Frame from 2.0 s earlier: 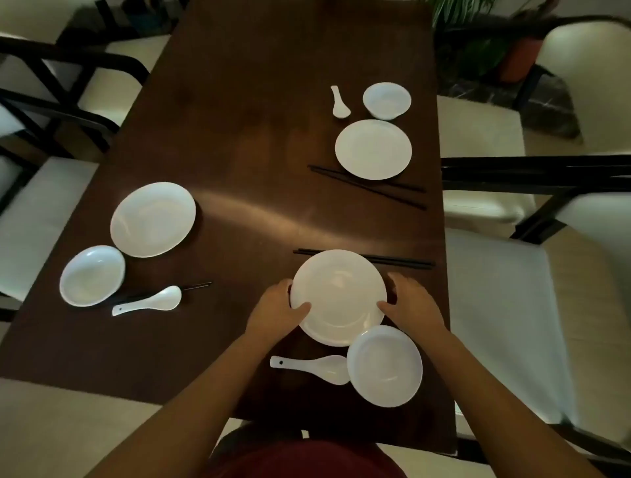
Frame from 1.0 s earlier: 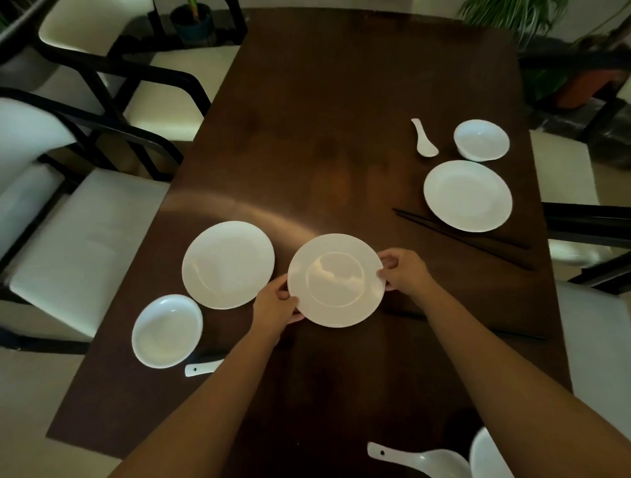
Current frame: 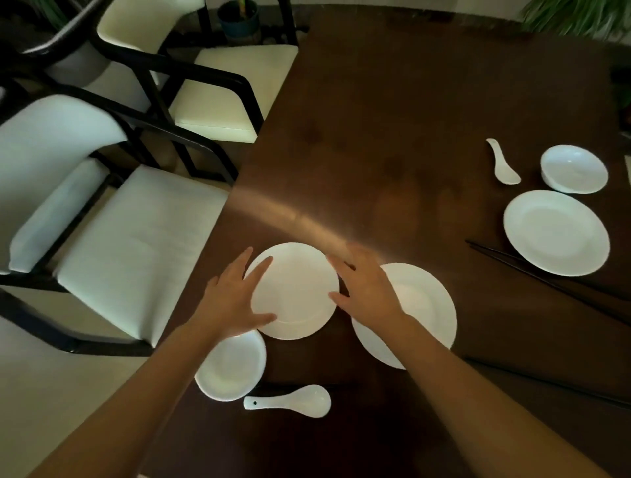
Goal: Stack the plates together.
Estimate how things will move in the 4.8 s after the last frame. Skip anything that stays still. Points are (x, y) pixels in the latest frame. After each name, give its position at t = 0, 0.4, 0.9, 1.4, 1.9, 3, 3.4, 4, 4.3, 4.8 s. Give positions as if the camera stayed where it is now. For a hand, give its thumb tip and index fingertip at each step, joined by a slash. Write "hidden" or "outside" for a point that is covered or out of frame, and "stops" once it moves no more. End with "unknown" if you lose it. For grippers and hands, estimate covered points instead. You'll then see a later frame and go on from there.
white plate: (292, 291) (293, 291) (330, 273) (405, 314) (404, 314) (414, 285) (411, 285) (429, 289) (429, 289) hidden
white plate: (556, 233) (556, 233) (556, 233) (556, 233) (556, 233) (556, 233) (555, 234) (528, 253) (435, 281) (430, 287)
left hand: (273, 315)/(267, 255) (269, 322)/(270, 264) (309, 295)/(310, 236) (374, 329)/(383, 273) (374, 316)/(362, 271) (372, 284)/(365, 277) (368, 287)/(363, 277) (373, 265)/(384, 280) (385, 273)/(387, 276) (380, 284)/(394, 280)
right hand: (328, 288)/(330, 251) (317, 291)/(316, 261) (374, 275)/(370, 245) (444, 321)/(442, 290) (443, 322)/(441, 291) (619, 261)/(623, 262) (594, 261)/(598, 254) (583, 274)/(577, 264) (483, 284)/(479, 274) (476, 289)/(475, 288)

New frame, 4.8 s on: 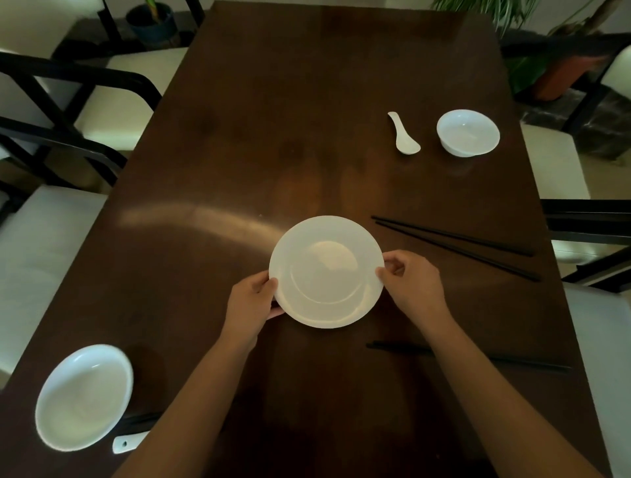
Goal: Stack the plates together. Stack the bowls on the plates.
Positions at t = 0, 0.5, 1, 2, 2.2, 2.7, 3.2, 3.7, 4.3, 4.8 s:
white plate: (326, 271) (323, 275) (286, 347) stops
small white bowl: (84, 397) (84, 397) (84, 397) (88, 390) (98, 378) (256, 345) (284, 353) stops
left hand: (274, 276)/(286, 269) (268, 282)/(274, 273) (227, 351)/(234, 340) (65, 450)/(69, 428) (72, 444)/(75, 419) (219, 393)/(228, 373) (255, 397)/(266, 376) outside/(399, 426) outside outside/(478, 473)
right hand: (378, 266)/(377, 266) (371, 270)/(374, 256) (343, 344)/(345, 327) (122, 402)/(121, 385) (142, 397)/(135, 379) (291, 395)/(288, 369) (321, 398)/(318, 370) outside/(453, 459) outside outside

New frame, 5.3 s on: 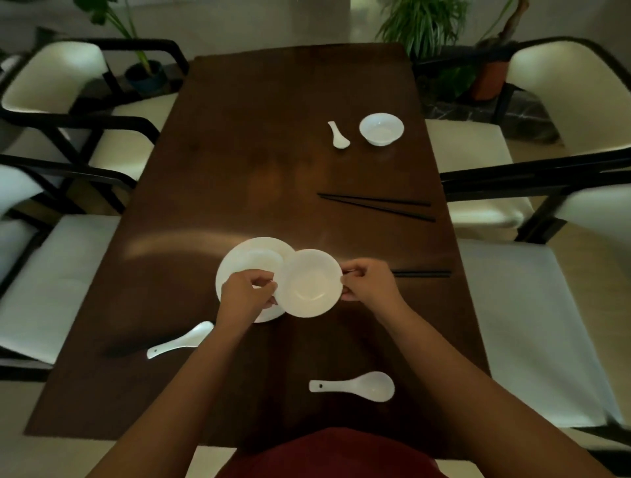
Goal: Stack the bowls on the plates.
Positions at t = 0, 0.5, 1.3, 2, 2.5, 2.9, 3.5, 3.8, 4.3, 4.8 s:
small white bowl: (309, 283) (258, 270) (259, 269) (259, 269) (259, 269) (259, 269) (259, 269) (259, 269) hidden hidden
small white bowl: (382, 129) (382, 129) (382, 129) (382, 129) (383, 130) (375, 127) (323, 175) (291, 202) (259, 267) (259, 272)
left hand: (269, 282)/(270, 275) (224, 271)/(229, 265) (236, 246)/(236, 239) (360, 123)/(362, 108) (370, 138)/(376, 137) (356, 146)/(363, 139) (296, 193)/(302, 169) (257, 206)/(262, 201) (226, 273)/(229, 256) (226, 275)/(228, 259)
right hand: (339, 277)/(333, 267) (296, 267)/(290, 260) (300, 252)/(300, 253) (394, 130)/(397, 112) (399, 144)/(395, 139) (395, 143)/(397, 119) (341, 178)/(340, 165) (310, 203)/(310, 187) (280, 269)/(278, 255) (277, 273)/(286, 257)

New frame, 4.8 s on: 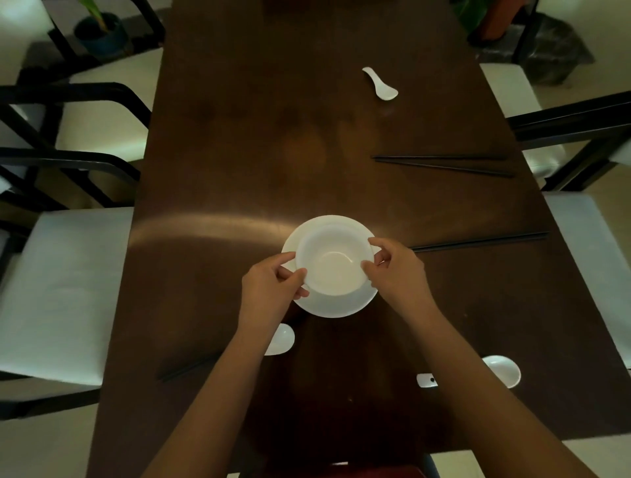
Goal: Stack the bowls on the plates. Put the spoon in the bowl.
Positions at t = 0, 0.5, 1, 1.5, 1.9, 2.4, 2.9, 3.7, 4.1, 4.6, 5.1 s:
white ceramic spoon: (270, 342) (270, 342) (267, 349) (299, 355) (383, 387) (381, 367) (393, 256) (373, 104) (365, 105) (387, 102) (353, 152)
white ceramic spoon: (476, 376) (476, 376) (474, 376) (441, 366) (388, 366) (392, 351) (395, 254) (370, 109) (361, 111) (384, 107) (352, 153)
white ceramic spoon: (380, 86) (380, 86) (380, 86) (380, 86) (380, 86) (380, 86) (380, 86) (380, 85) (374, 72) (383, 97) (350, 145)
left hand: (304, 268)/(297, 248) (291, 285)/(288, 271) (273, 354)/(269, 332) (291, 352)/(293, 351) (379, 346)/(390, 345) (398, 338)/(403, 319) (368, 273)/(381, 270) (360, 128)/(362, 128) (353, 128)/(356, 128) (375, 122)/(373, 122) (317, 152)/(343, 161)
right hand: (362, 258)/(366, 238) (382, 276)/(388, 261) (499, 364)/(502, 344) (474, 348)/(464, 340) (406, 313)/(397, 304) (401, 293)/(394, 281) (420, 217)/(414, 213) (390, 92)/(397, 98) (396, 77)/(393, 74) (394, 57)/(395, 56) (373, 116)/(375, 112)

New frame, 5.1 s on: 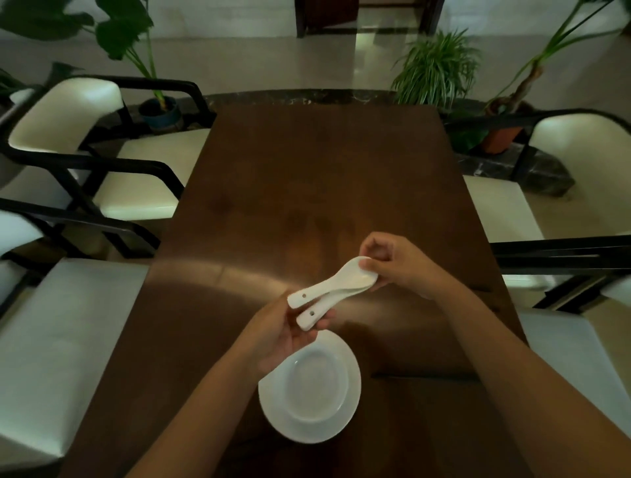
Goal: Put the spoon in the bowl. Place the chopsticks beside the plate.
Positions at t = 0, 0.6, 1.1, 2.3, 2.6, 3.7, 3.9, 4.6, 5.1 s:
white ceramic spoon: (336, 281) (298, 357) (297, 387) stops
pair of black chopsticks: outside outside outside outside outside outside (445, 456) (438, 421) (476, 434)
pair of black chopsticks: (449, 377) (449, 377) (449, 377) (449, 377) (449, 377) (449, 377) (449, 377) (459, 387) (424, 398)
left hand: (304, 288)/(326, 299) (252, 354)/(264, 353) (257, 371)/(264, 371) (200, 471)/(209, 455) outside/(219, 459) (396, 462)/(412, 466) (401, 416)/(416, 414) (401, 398)/(405, 391) (432, 408)/(440, 398)
right hand: (358, 262)/(360, 258) (327, 345)/(326, 341) (331, 371)/(327, 375) (255, 466)/(242, 432) outside (465, 391)/(455, 383) (474, 373)/(468, 355) (463, 391)/(464, 392) (425, 390)/(430, 391)

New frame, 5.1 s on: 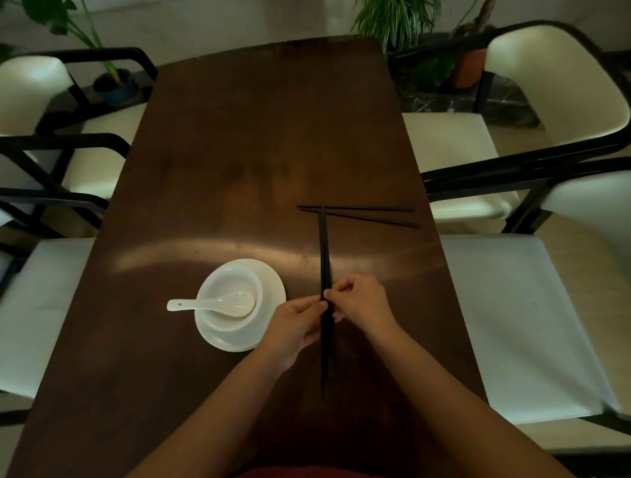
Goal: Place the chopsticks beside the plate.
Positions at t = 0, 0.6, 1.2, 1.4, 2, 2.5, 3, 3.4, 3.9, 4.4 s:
pair of black chopsticks: (324, 304) (302, 296) (293, 281) (297, 281) (302, 290) (316, 298) (336, 221) (338, 235) (327, 238) (334, 242)
pair of black chopsticks: (327, 301) (307, 298) (297, 284) (302, 284) (305, 291) (321, 296) (346, 217) (346, 230) (337, 233) (344, 237)
pair of black chopsticks: (358, 213) (358, 213) (364, 237) (338, 250) (306, 291) (321, 296) (346, 217) (346, 230) (337, 233) (344, 237)
left hand: (325, 305)/(335, 297) (308, 299)/(315, 289) (299, 285)/(306, 275) (305, 286)/(311, 274) (312, 294)/(322, 284) (324, 312)/(338, 301) (265, 275)/(308, 276) (262, 273)/(299, 266) (274, 277)/(303, 270) (292, 290)/(307, 278)
right hand: (323, 291)/(327, 292) (360, 231)/(366, 213) (367, 242)/(370, 240) (335, 263)/(339, 264) (310, 298)/(317, 303) (317, 253)/(316, 257) (349, 180)/(341, 184) (342, 203)/(337, 203) (322, 207)/(314, 212) (334, 202)/(332, 209)

